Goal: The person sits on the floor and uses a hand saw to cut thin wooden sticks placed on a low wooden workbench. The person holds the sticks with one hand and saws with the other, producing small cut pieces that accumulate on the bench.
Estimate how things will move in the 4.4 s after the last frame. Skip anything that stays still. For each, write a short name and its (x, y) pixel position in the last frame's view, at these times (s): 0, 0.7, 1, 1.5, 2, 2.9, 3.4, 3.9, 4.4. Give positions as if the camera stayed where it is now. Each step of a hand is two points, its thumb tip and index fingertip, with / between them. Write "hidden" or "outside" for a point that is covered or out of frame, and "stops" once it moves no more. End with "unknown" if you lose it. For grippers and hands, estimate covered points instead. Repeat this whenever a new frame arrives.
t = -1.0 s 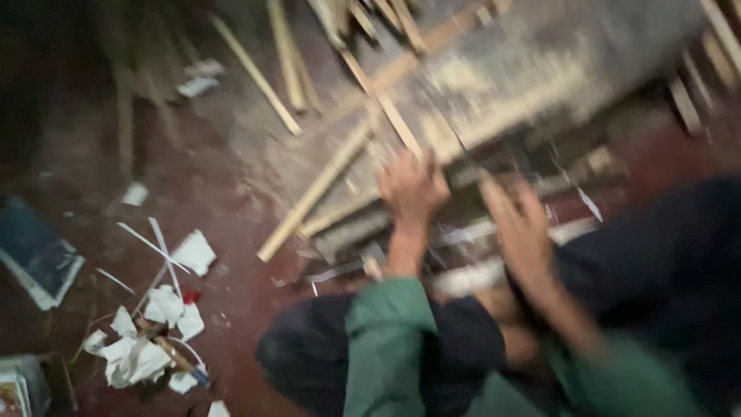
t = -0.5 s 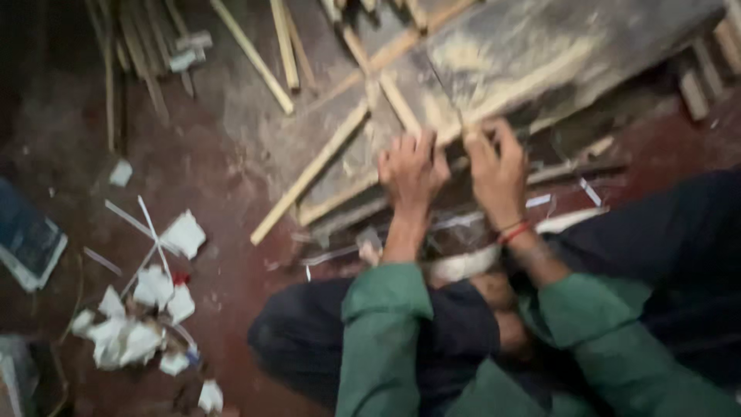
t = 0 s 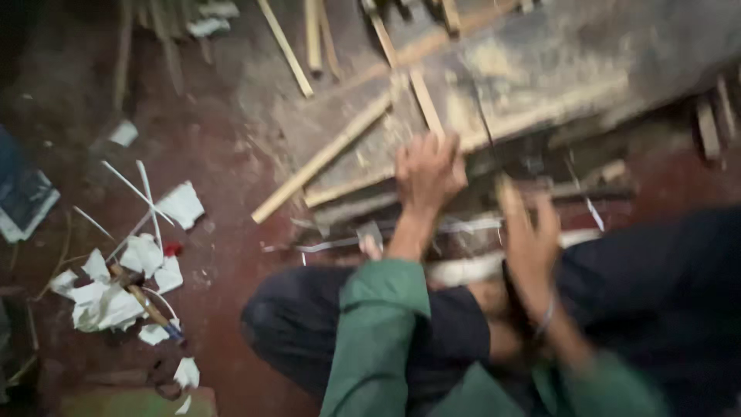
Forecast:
hand saw with wooden handle: (496, 162) (478, 131) (470, 133) (496, 179) (476, 118) (482, 125) (555, 157) (530, 79) (621, 94)
thin wooden stick: (391, 173) (383, 178) (377, 180) (390, 176) (378, 157) (383, 161) (377, 169) (355, 163) (384, 186)
short wooden stick: hidden hidden hidden hidden hidden (543, 94) (543, 94) (535, 121) (588, 133)
left hand: (451, 148)/(445, 133) (457, 166)/(456, 149) (453, 165)/(450, 148) (445, 150)/(442, 135) (455, 152)/(450, 141) (456, 157)/(451, 146) (452, 143)/(439, 131) (392, 126)/(379, 122) (369, 121)/(380, 121)
right hand: (505, 180)/(499, 170) (502, 170)/(499, 168) (484, 160)/(486, 160) (504, 188)/(502, 180) (499, 167)/(499, 155) (500, 165)/(499, 163) (571, 213)/(570, 202) (568, 118)/(575, 83) (581, 154)/(603, 142)

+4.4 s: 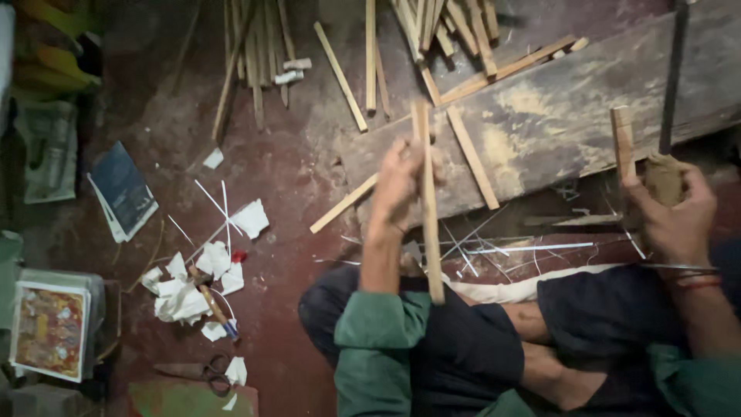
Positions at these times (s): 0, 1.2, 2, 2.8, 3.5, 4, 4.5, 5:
hand saw with wooden handle: (668, 127) (697, 98) outside outside outside outside outside (657, 249)
thin wooden stick: (428, 203) outside outside outside outside outside outside hidden
short wooden stick: (624, 156) (671, 130) outside (685, 222) (685, 222) hidden hidden hidden
long pale wooden stick: hidden outside outside outside outside outside outside (631, 143)
left hand: (418, 140)/(428, 142) (311, 227)/(286, 201) (318, 217)/(305, 197) (309, 216)/(299, 199) (299, 214)/(289, 199) (301, 215)/(291, 200) (360, 211)/(351, 195) (562, 219)/(577, 220)
right hand: (627, 183)/(652, 174) (640, 165)/(670, 142) outside outside outside outside outside (590, 272)/(587, 265)

